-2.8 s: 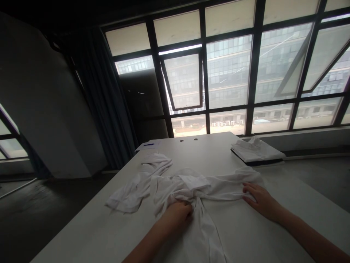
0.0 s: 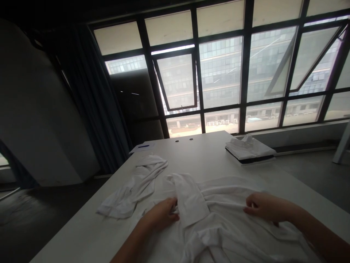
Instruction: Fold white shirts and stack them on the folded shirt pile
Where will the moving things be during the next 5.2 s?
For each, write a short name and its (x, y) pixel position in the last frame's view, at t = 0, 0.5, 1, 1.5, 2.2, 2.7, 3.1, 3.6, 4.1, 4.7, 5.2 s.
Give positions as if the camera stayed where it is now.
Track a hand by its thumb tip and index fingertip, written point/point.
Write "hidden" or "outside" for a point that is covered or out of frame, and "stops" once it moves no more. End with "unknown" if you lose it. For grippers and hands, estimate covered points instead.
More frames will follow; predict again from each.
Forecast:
white long-sleeved shirt: (213, 221) (214, 221) (209, 217) (210, 221) (207, 218) (202, 211) (200, 214) (204, 212) (200, 210) stops
left hand: (177, 220)/(181, 203) (168, 200)/(164, 194) (163, 182)/(161, 181) (174, 200)/(173, 187) (169, 195)/(169, 187) (162, 185)/(157, 180) (158, 201)/(154, 198) (150, 185)/(149, 185) (144, 199)/(145, 188) (175, 201)/(173, 187) (173, 199)/(169, 189)
right hand: (245, 210)/(251, 213) (244, 192)/(245, 187) (249, 179)/(250, 180) (202, 212)/(197, 189) (177, 211)/(179, 208) (194, 157)/(194, 155) (212, 187)/(210, 181) (248, 182)/(248, 178) (243, 182)/(241, 178) (221, 193)/(220, 180) (223, 198)/(224, 186)

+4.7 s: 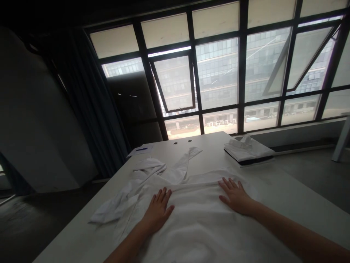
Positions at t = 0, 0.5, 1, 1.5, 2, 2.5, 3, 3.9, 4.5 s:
white long-sleeved shirt: (197, 216) (198, 216) (198, 205) (198, 205) (202, 206) stops
left hand: (173, 207)/(171, 192) (171, 205)/(166, 195) (171, 185)/(167, 178) (171, 202)/(169, 190) (169, 201)/(168, 189) (168, 199)/(164, 191) (188, 211)/(190, 198) (163, 210)/(163, 197) (162, 222)/(159, 209)
right hand: (220, 197)/(219, 183) (223, 202)/(224, 190) (211, 178)/(213, 170) (216, 177)/(216, 178) (179, 202)/(182, 188) (234, 188)/(234, 178) (234, 195)/(227, 186) (162, 236)/(165, 209) (241, 213)/(238, 194)

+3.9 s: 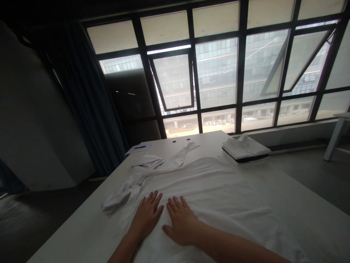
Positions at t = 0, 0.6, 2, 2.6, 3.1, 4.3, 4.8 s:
left hand: (162, 206)/(162, 194) (161, 217)/(158, 205) (154, 249)/(158, 209) (153, 252)/(158, 209) (177, 215)/(176, 197) (166, 233)/(169, 210) (179, 208)/(178, 191)
right hand: (162, 230)/(165, 204) (237, 207)/(235, 190) (207, 203)/(204, 186) (200, 226)/(198, 201) unknown

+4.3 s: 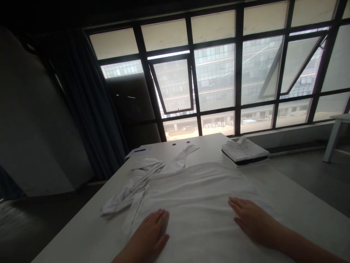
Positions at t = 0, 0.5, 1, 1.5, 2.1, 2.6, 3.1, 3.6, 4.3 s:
white long-sleeved shirt: (198, 208) (198, 206) (200, 215) (202, 216) (201, 216) (202, 217) (203, 216) stops
left hand: (167, 237)/(169, 214) (179, 212)/(178, 195) (163, 225)/(163, 206) (201, 218)/(200, 198) (168, 195)/(163, 185) (168, 195)/(164, 185) (181, 194)/(180, 183) (193, 190)/(189, 179) (166, 190)/(161, 181)
right hand: (238, 220)/(227, 205) (207, 198)/(204, 187) (235, 207)/(232, 193) (205, 216)/(196, 198) (228, 183)/(230, 173) (178, 203)/(178, 188) (217, 181)/(220, 172) (218, 181)/(220, 172) (178, 202)/(181, 186)

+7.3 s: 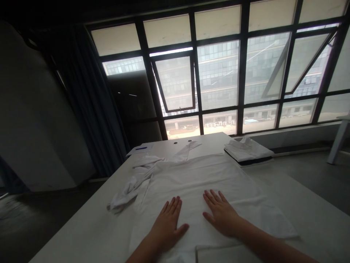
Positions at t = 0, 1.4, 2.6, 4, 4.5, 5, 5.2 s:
white long-sleeved shirt: (200, 199) (197, 188) (199, 192) (194, 193) (193, 197) (194, 191) (195, 191)
left hand: (185, 226)/(183, 201) (178, 225)/(174, 218) (195, 253)/(192, 203) (155, 222)/(164, 212) unknown
right hand: (204, 214)/(202, 195) (232, 189)/(230, 186) (213, 204)/(215, 201) (225, 223)/(216, 222) outside (197, 160)/(198, 164) (186, 201)/(189, 198)

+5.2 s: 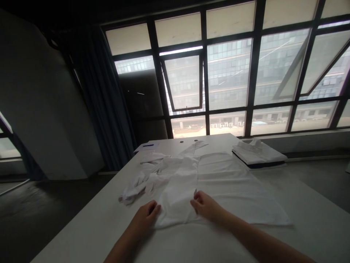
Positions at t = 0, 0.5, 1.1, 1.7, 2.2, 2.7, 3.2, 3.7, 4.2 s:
white long-sleeved shirt: (203, 190) (205, 196) (206, 206) stops
left hand: (161, 204)/(156, 214) (161, 214)/(156, 220) (155, 243)/(155, 242) (190, 240)/(191, 229) (212, 261)/(204, 254) outside outside outside/(195, 221) outside/(194, 222)
right hand: (194, 199)/(197, 197) (199, 237)/(190, 220) (202, 181)/(200, 178) (199, 173)/(198, 170) (209, 165)/(209, 162) (212, 173)/(209, 166) (213, 174)/(212, 167) (204, 175)/(205, 169) (205, 168)/(209, 166)

